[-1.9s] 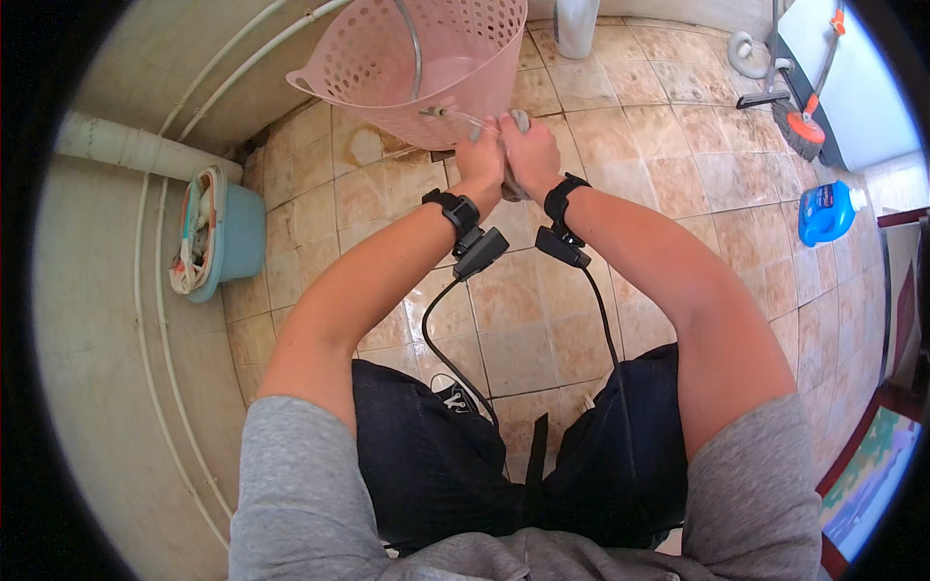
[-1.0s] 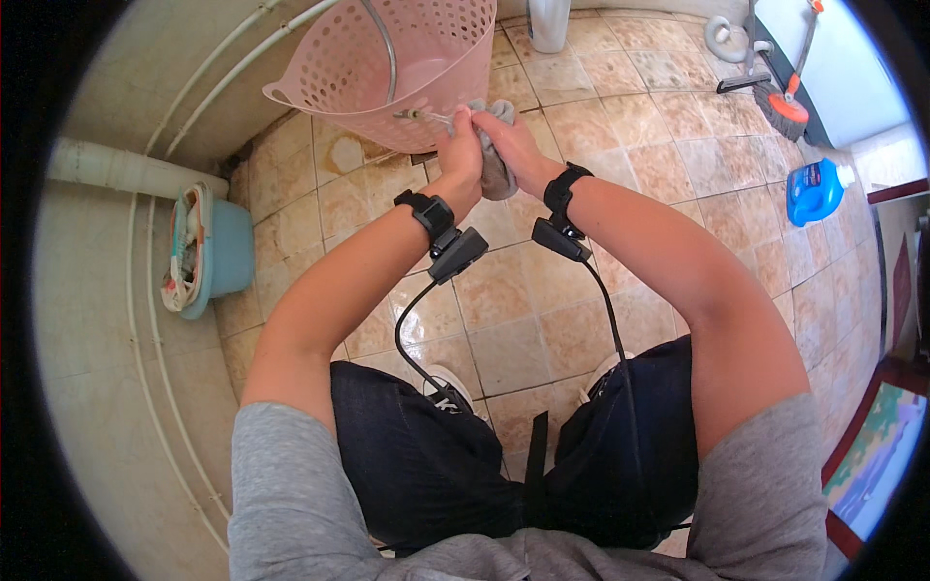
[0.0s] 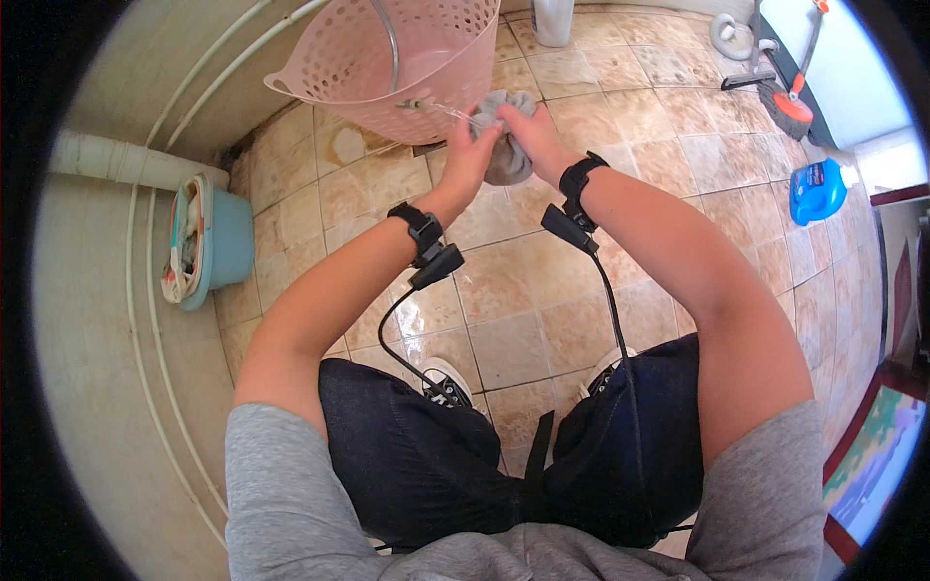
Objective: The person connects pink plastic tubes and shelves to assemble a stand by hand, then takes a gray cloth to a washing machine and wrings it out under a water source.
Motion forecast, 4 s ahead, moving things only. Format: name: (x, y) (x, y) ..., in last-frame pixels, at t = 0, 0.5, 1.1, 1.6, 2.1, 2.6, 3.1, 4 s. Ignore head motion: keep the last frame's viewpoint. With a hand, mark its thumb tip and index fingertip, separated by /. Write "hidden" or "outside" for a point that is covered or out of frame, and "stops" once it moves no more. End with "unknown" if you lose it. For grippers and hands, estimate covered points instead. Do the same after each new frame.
left hand: (494, 125)/(467, 101) (497, 157)/(495, 119) (491, 107)/(502, 103) (488, 103)/(488, 120) (504, 105)/(489, 114) (489, 112)/(476, 102) (496, 104)/(492, 111) (501, 115)/(489, 120)
right hand: (495, 104)/(504, 101) (486, 119)/(488, 131) (496, 107)/(507, 110) (498, 104)/(511, 125) (514, 109)/(517, 128) (516, 100)/(519, 107) (521, 99)/(525, 123) (517, 101)/(516, 130)

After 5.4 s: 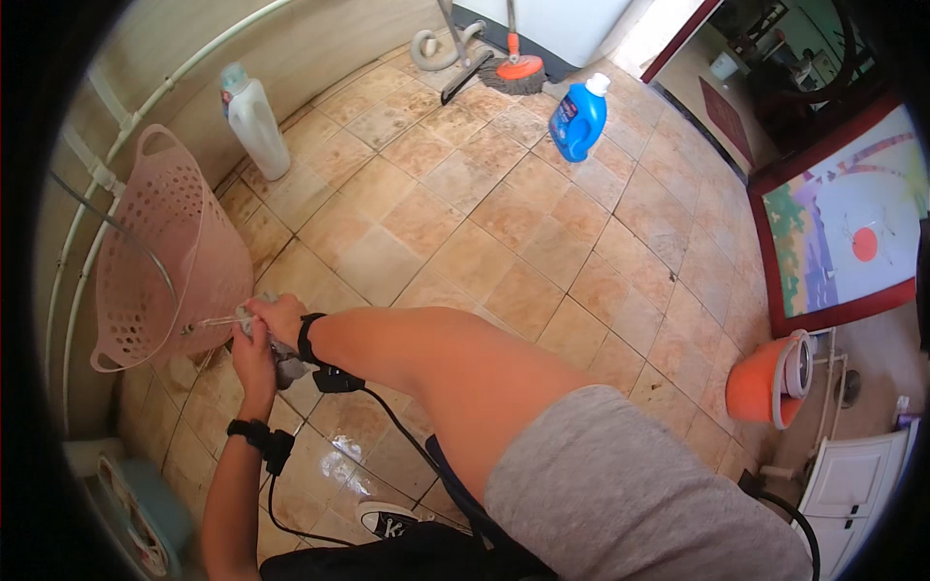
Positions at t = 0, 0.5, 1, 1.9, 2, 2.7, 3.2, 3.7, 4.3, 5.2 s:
gray cloth: (272, 346) (274, 334) (264, 321) (277, 314) (273, 316) (278, 316) (281, 321) (274, 327) (262, 323) (253, 312)
left hand: (258, 314)/(252, 308) (256, 303)/(255, 297) (240, 305)/(247, 303) (246, 282)/(259, 285) (247, 281)/(257, 285) (237, 291)/(250, 283) (244, 281)/(264, 281) (235, 286)/(244, 288) (211, 313)/(221, 309) (229, 319)/(249, 308)
right hand: (248, 298)/(265, 319) (259, 288)/(275, 295) (242, 290)/(264, 278) (261, 294)/(263, 283) (260, 292)/(261, 282) (258, 312)/(260, 317) (283, 316)/(266, 297) (258, 312)/(254, 295) (229, 334)/(247, 306) (233, 313)/(250, 296)

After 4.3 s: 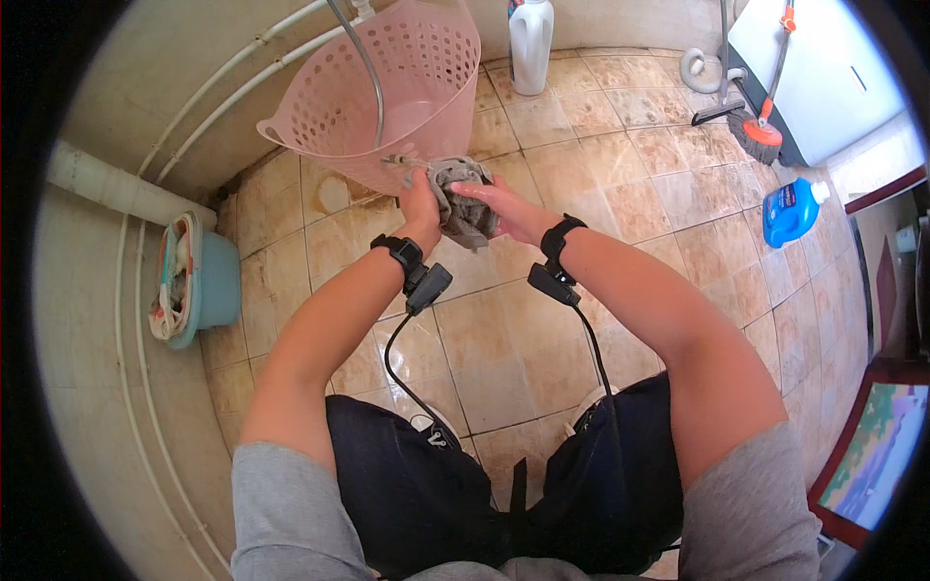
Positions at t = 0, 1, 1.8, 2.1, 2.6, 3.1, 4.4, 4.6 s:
gray cloth: (464, 202) (460, 188) (507, 196) (504, 190) (484, 190) (480, 176) (483, 213) (482, 215)
left hand: (414, 165)/(421, 168) (429, 180)/(451, 183) (495, 151)/(485, 165) (488, 147)/(480, 163) (478, 161)/(434, 151) (474, 172)/(456, 156) (475, 185)/(468, 175) (472, 179)/(468, 176)
right hand: (446, 188)/(463, 179) (449, 176)/(468, 173) (502, 151)/(509, 175) (501, 148)/(507, 173) (482, 153)/(482, 166) (480, 162)/(485, 160) (488, 213)/(481, 207) (484, 217)/(479, 213)

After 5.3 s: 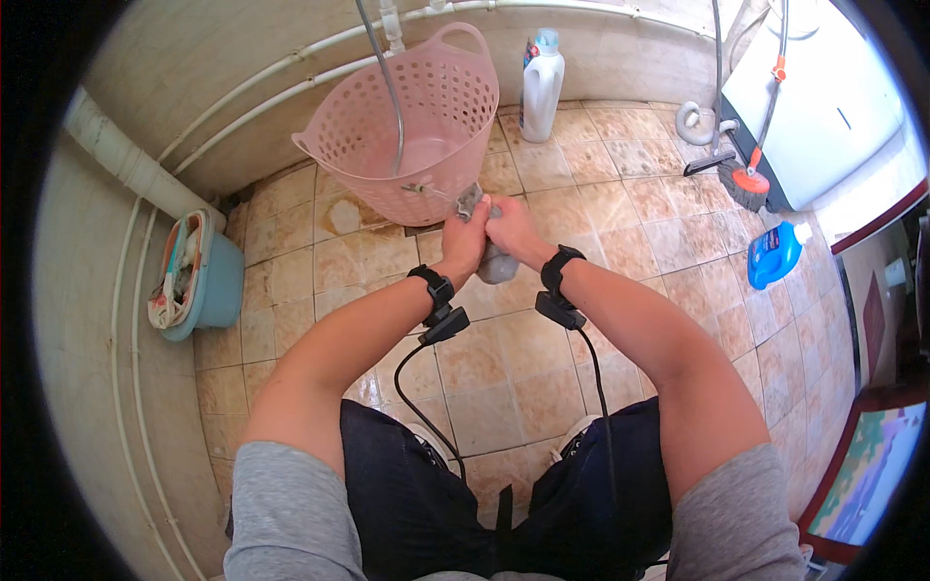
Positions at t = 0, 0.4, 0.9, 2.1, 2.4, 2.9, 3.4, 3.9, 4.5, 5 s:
gray cloth: (488, 237) (479, 238) (480, 238) (493, 234) (489, 226) (492, 231) (490, 238) (487, 238) (505, 225) (461, 251)
left hand: (484, 193)/(473, 193) (455, 196)/(453, 199) (452, 204)/(458, 213) (483, 197)/(485, 210) (467, 189)/(462, 198) (459, 196)/(481, 207) (488, 200)/(492, 205) (477, 206)/(470, 215) (525, 213)/(492, 183) (471, 270)/(459, 210)
right hand: (482, 214)/(477, 204) (479, 231)/(495, 193) (469, 211)/(510, 208) (496, 192)/(499, 202) (509, 177)/(523, 192) (487, 197)/(508, 203) (497, 202)/(498, 209) (492, 202)/(496, 209) (515, 193)/(505, 204) (460, 204)/(444, 218)

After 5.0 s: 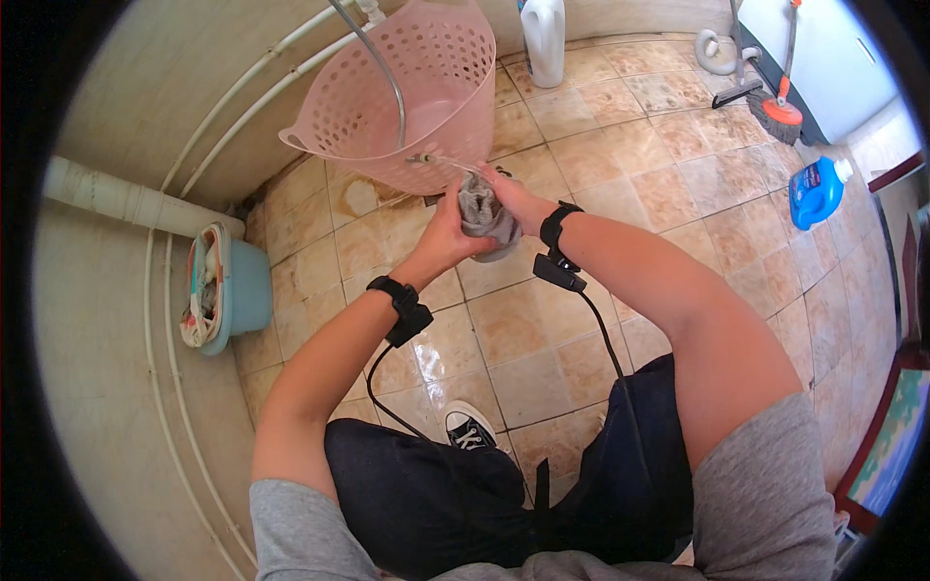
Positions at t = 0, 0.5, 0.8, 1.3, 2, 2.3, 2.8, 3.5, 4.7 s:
gray cloth: (485, 215) (470, 192) (495, 201) (509, 208) (509, 182) (508, 200) (500, 193) (473, 209) (502, 199)
left hand: (498, 236)/(476, 173) (473, 196)/(450, 159) (481, 178)/(475, 168) (505, 168)/(494, 177) (484, 155)/(492, 163) (484, 159)/(490, 167) (479, 155)/(483, 161) (445, 177)/(459, 180) (478, 150)/(488, 165)
right hand: (478, 165)/(463, 182) (470, 153)/(467, 160) (484, 183)/(483, 175) (508, 185)/(505, 193) (498, 200)/(499, 148) (504, 211)/(495, 170) (494, 180)/(483, 165) (459, 192)/(485, 160) (488, 154)/(480, 162)

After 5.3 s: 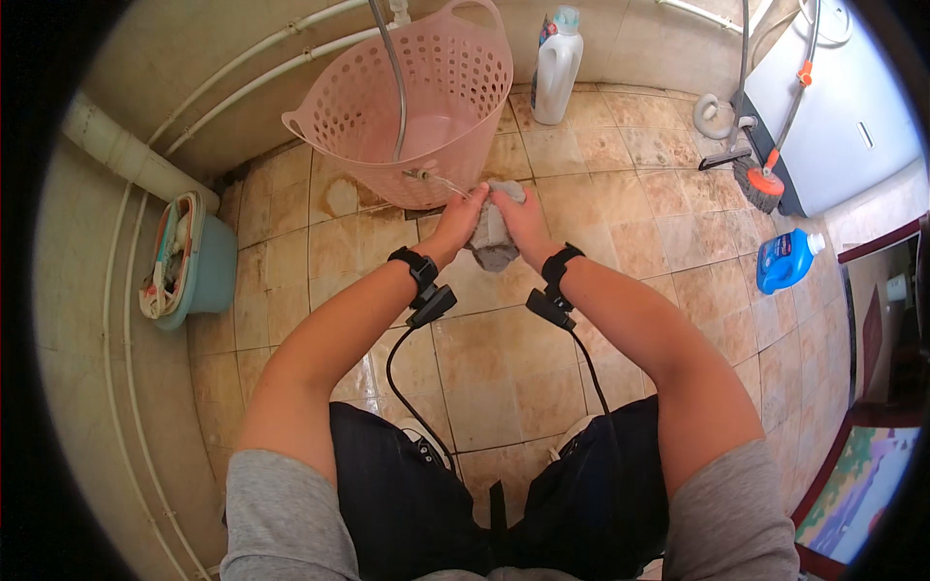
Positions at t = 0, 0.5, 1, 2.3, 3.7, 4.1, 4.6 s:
gray cloth: (494, 227) (543, 222) (896, 226) hidden (493, 309) (500, 353) (503, 358)
left hand: (483, 180)/(484, 192) (433, 220)/(438, 229) unknown
right hand: (496, 188)/(498, 185) (577, 191)/(544, 183) (901, 192)/(875, 158) unknown

